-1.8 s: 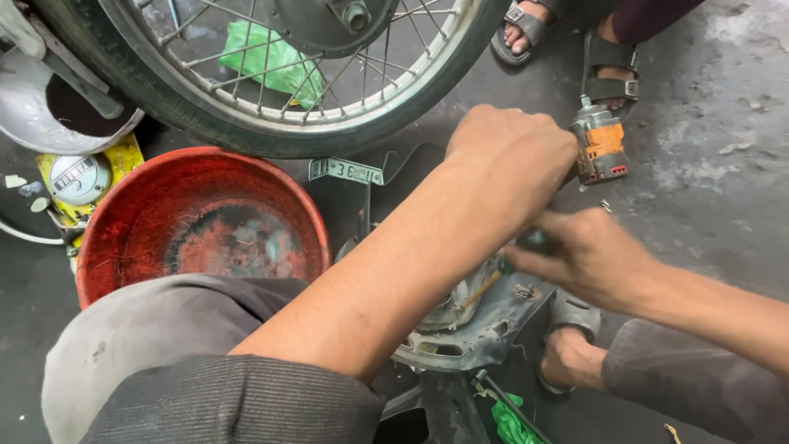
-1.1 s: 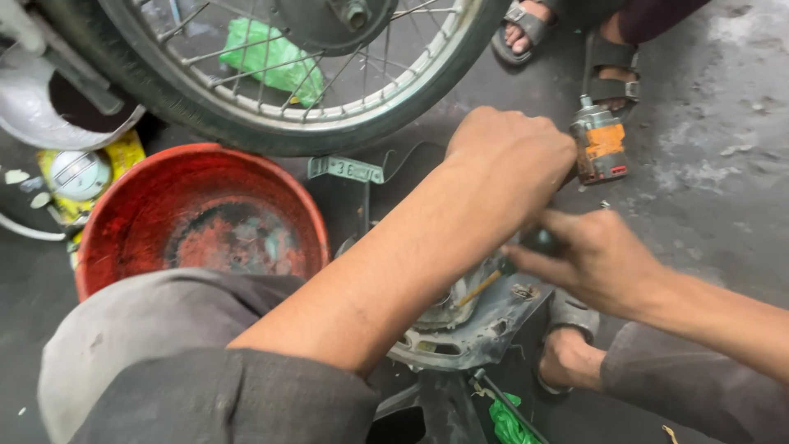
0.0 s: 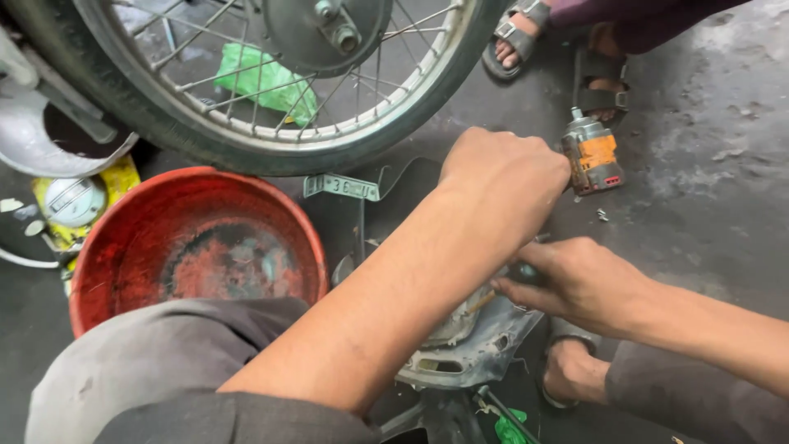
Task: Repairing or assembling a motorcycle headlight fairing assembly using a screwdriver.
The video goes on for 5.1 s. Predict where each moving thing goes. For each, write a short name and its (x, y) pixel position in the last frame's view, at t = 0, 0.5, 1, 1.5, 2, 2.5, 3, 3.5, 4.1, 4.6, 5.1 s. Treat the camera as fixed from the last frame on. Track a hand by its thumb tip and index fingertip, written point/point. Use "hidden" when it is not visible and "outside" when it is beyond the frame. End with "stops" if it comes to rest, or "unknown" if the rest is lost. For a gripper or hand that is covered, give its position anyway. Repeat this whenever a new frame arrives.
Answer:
green-handled screwdriver: (508, 281) (506, 291) (506, 279) (504, 286) (500, 293) (503, 265) (484, 352) (490, 355) (521, 303) (517, 271) (504, 279)
left hand: (523, 201)/(530, 197) (527, 197)/(533, 194) (527, 197)/(529, 197) (525, 197)/(530, 195) (524, 196)/(526, 198) (524, 202)/(523, 201) (512, 201)/(514, 204) (516, 199)/(519, 203) stops
right hand: (503, 292)/(505, 257) (502, 293)/(504, 262) (504, 288)/(497, 250) (502, 302)/(504, 266) (495, 306)/(504, 278) (509, 263)/(515, 235) (527, 411)/(506, 368) (534, 406)/(496, 370) (542, 314)/(546, 287) (542, 273)/(544, 249) (521, 293)/(520, 263)

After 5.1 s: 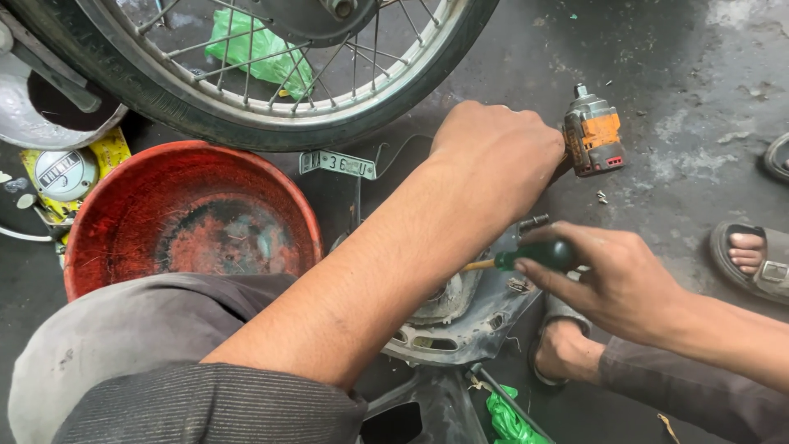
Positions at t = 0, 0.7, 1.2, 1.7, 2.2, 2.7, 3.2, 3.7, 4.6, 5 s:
green-handled screwdriver: (507, 260) (508, 266) (522, 262) (518, 290) (520, 295) (527, 279) (565, 261) (541, 293) (534, 255) (548, 213)
left hand: (525, 174)/(525, 178) (526, 176)/(527, 179) (526, 182)/(527, 180) (530, 175)/(527, 180) (527, 174)/(530, 178) (528, 180)/(530, 178) (526, 179)/(527, 180) (527, 178)/(528, 178) (528, 184)/(528, 180) (527, 192)/(525, 181)
right hand: (524, 274)/(523, 244) (525, 279)/(522, 243) (549, 270)/(538, 247) (569, 311)/(528, 294) (570, 319)/(533, 299) (573, 300)/(540, 276) (583, 243)/(585, 228) (555, 295)/(547, 274) (549, 277)/(543, 242) (570, 230)/(568, 197)

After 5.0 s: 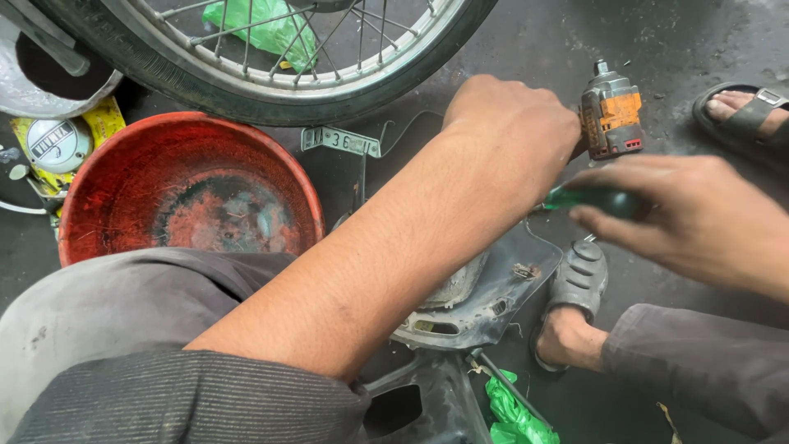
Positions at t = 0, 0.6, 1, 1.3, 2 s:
green-handled screwdriver: (557, 199) (582, 208) (587, 200) (594, 197) (713, 150)
dusty old headlight fairing: (469, 279) (476, 273) (484, 272) (479, 274) (477, 260)
left hand: (537, 175)/(536, 163) (523, 180)/(525, 170) (522, 180)/(522, 173) (522, 183)/(525, 176) outside
right hand: (580, 216)/(579, 182) (610, 230)/(589, 202) (621, 216)/(601, 186) (622, 205)/(611, 177) (717, 120)/(734, 119)

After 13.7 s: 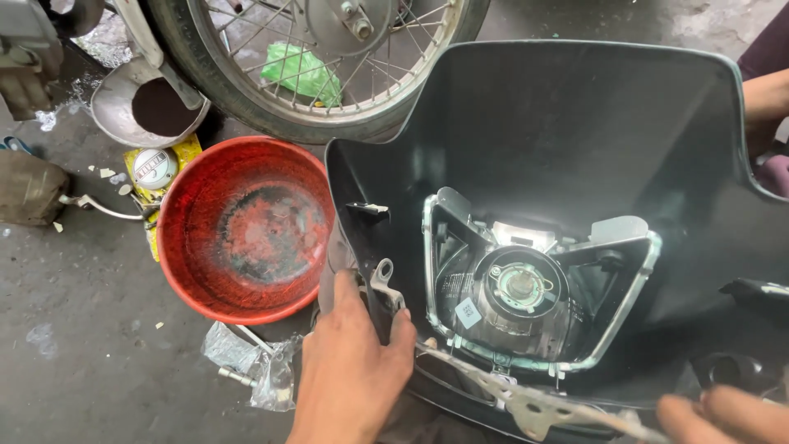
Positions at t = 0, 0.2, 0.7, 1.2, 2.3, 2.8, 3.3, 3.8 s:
perforated metal bracket: (533, 401) (533, 387) (539, 381) (534, 379) (540, 378) (531, 353) (534, 343) (551, 357)
left hand: (406, 311)/(360, 287) (408, 317)/(357, 296) (417, 330)/(365, 299) (426, 333)/(368, 292) (427, 333)/(364, 297) (441, 337)/(378, 282) (431, 322)/(381, 286) (456, 388)/(391, 283)

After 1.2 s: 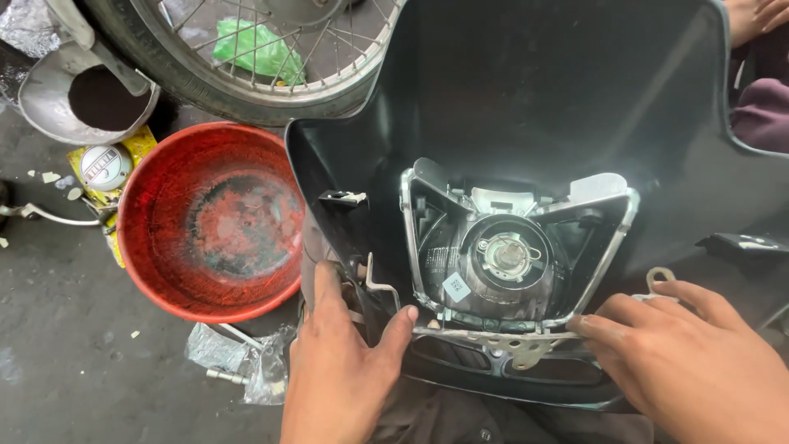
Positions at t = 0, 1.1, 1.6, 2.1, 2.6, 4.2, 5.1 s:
new black headlight fairing: (524, 197) (527, 197) (523, 193) (525, 193) (531, 193) (559, 211) (559, 211)
perforated metal bracket: (525, 342) (531, 340) (520, 316) (522, 306) (540, 318) (558, 317) (538, 343)
left hand: (413, 309)/(351, 275) (415, 309)/(348, 281) (429, 312)/(360, 264) (418, 298)/(364, 268) (448, 360)/(374, 263) (548, 324)/(535, 296) (411, 364)/(367, 329)
right hand: (609, 357)/(585, 318) (574, 355)/(566, 312) (554, 329)/(558, 315) (557, 327)/(565, 309) (583, 335)/(573, 299) (680, 376)/(671, 314) (604, 371)/(587, 314)

